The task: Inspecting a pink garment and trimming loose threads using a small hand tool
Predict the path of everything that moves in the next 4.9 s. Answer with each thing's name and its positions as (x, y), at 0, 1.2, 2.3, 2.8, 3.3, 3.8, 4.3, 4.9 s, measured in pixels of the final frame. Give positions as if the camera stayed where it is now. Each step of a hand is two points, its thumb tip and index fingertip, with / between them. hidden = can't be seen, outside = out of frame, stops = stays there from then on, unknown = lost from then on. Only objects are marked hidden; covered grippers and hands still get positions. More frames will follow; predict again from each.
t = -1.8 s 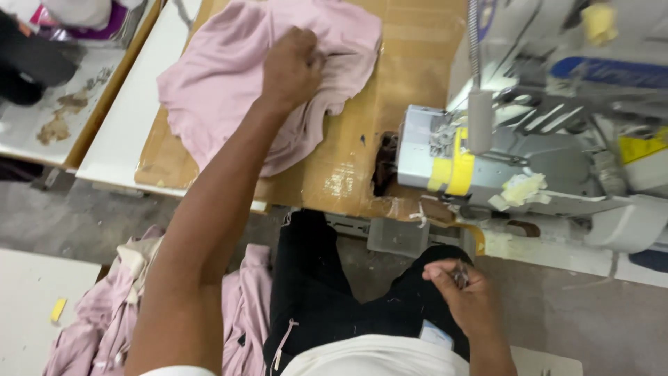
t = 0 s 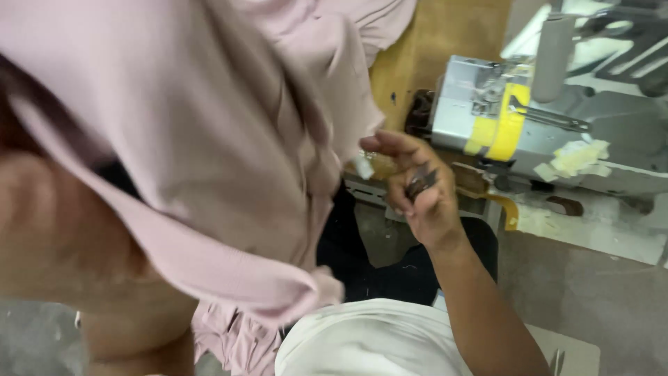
pink garment: (209, 136) (334, 98) (332, 109) (320, 113) (348, 118) (277, 108) (331, 86) (330, 101)
small metal thread snips: (421, 182) (400, 183) (452, 203) (428, 198) (477, 200) (445, 229) (439, 207) (409, 222)
left hand: (108, 116)/(120, 101) (327, 166)/(329, 160) (337, 162)/(341, 158) (333, 202)/(341, 195) (346, 188)/(323, 154) (147, 80)/(122, 62) (365, 143)/(361, 148) (364, 207)/(372, 204)
right hand: (433, 196)/(382, 137) (385, 185)/(388, 159) (417, 195)/(424, 193) (402, 179)/(401, 175) (449, 179)/(451, 181) (411, 210)/(418, 203) (419, 181)/(422, 180) (392, 200)/(392, 197)

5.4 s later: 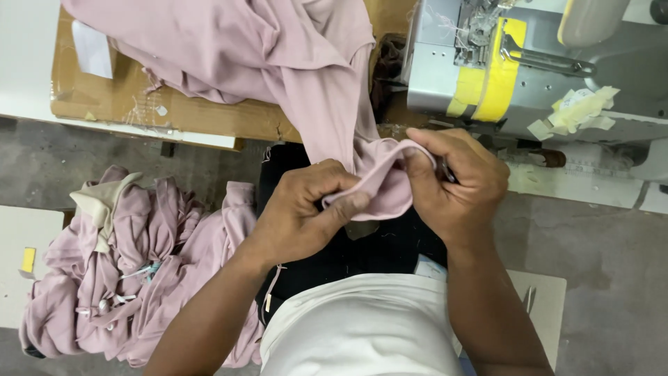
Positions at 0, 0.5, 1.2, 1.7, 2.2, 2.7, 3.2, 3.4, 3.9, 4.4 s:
pink garment: (292, 68) (293, 81) (298, 87) (301, 87) (299, 89) (296, 91) (291, 91) (300, 95) (303, 107) (299, 107)
small metal thread snips: (447, 171) (411, 201) (406, 200) (414, 204) (403, 204) (404, 209) (411, 209) (372, 253) (386, 235) (375, 216)
left hand: (366, 200)/(369, 201) (349, 175)/(368, 196) (364, 183)/(374, 187) (359, 182)/(369, 193) (360, 181)/(372, 191) (360, 184)/(368, 195) (332, 160)/(329, 160) (305, 164)/(313, 151) (344, 221)/(337, 154) (345, 230)/(350, 160)
right hand: (409, 143)/(411, 129) (384, 197)/(403, 171) (380, 187)/(395, 172) (388, 189)/(402, 179) (378, 189)/(391, 176) (378, 191)/(384, 185) (388, 186)/(387, 188) (379, 223)/(361, 216) (356, 265)/(374, 209) (362, 219)/(369, 201)

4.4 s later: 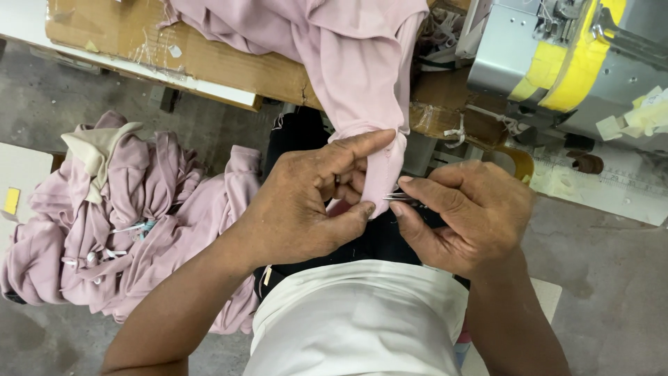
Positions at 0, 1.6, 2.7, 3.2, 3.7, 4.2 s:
pink garment: (344, 63) (337, 52) (339, 43) (341, 35) (346, 38) (346, 44)
small metal thread snips: (409, 200) hidden (617, 250) (403, 228) (451, 193) (451, 204)
left hand: (372, 210)/(394, 133) (341, 235)/(358, 171) (339, 167)/(344, 155) (366, 181)/(367, 183) (368, 186)/(387, 176) (373, 161)/(381, 174)
right hand: (396, 201)/(404, 183) (619, 174)/(601, 204) (473, 208)/(485, 216) (374, 191)/(399, 178) (418, 170)/(411, 169) (392, 190)/(423, 147)

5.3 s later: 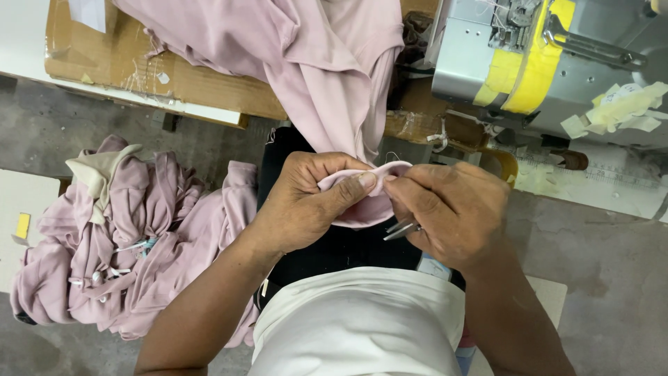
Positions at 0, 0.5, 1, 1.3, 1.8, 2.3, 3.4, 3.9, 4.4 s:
small metal thread snips: (405, 229) (445, 237) (503, 211) (424, 239) (417, 221) (414, 235) (421, 228) (425, 229) (449, 232)
left hand: (373, 176)/(381, 181) (382, 185)/(389, 190) (303, 152)/(313, 163) (351, 176)/(361, 183) (360, 175)/(367, 186) (362, 176)/(368, 188) (348, 177)/(358, 193) (365, 176)/(377, 191) (366, 173)/(379, 189)
right hand: (389, 187)/(390, 187) (413, 225)/(411, 225) (470, 188)/(470, 189) (387, 203)/(393, 185) (387, 214)/(387, 227) (378, 196)/(375, 192) (374, 216)/(390, 184) (385, 191)/(392, 184) (401, 211)/(424, 200)

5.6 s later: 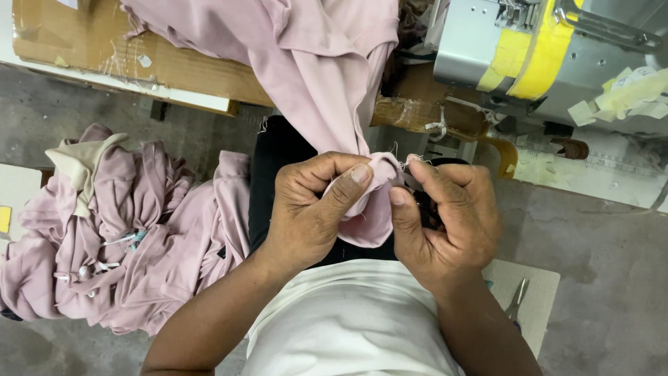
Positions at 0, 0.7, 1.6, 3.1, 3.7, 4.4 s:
small metal thread snips: (422, 201) (421, 200) (450, 212) (439, 245) (454, 165) (442, 152)
left hand: (365, 173)/(379, 174) (368, 175)/(380, 175) (365, 154)/(371, 178) (367, 152)/(369, 175) (366, 180)/(371, 184) (364, 170)/(372, 174)
right hand: (396, 190)/(417, 160) (396, 186)/(416, 162) (429, 210)/(445, 199) (410, 263)/(429, 225) (423, 143)/(426, 140) (412, 128)/(421, 122)

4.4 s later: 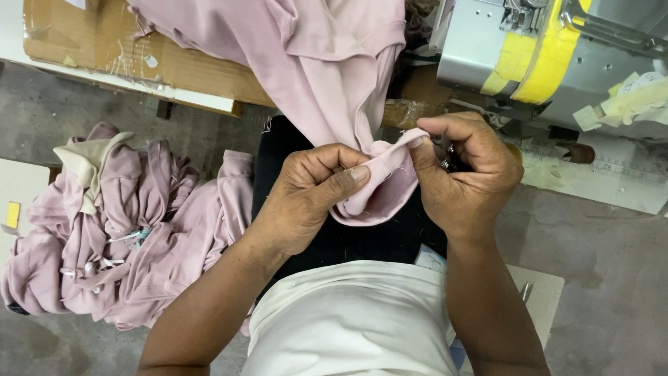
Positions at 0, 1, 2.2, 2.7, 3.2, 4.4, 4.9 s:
small metal thread snips: (447, 156) (419, 227) (466, 224) (559, 272) (436, 241) (407, 246) (468, 156)
left hand: (368, 173)/(376, 177) (341, 158)/(341, 143) (374, 202)/(379, 160) (369, 205)/(370, 160) (369, 214)/(378, 170) (360, 214)/(352, 170) (376, 192)/(385, 186)
right hand: (417, 131)/(426, 125) (396, 198)/(404, 195) (432, 202)/(438, 206) (503, 215)/(517, 214) (407, 210)/(411, 210) (366, 227)/(402, 200) (436, 144)/(433, 144)

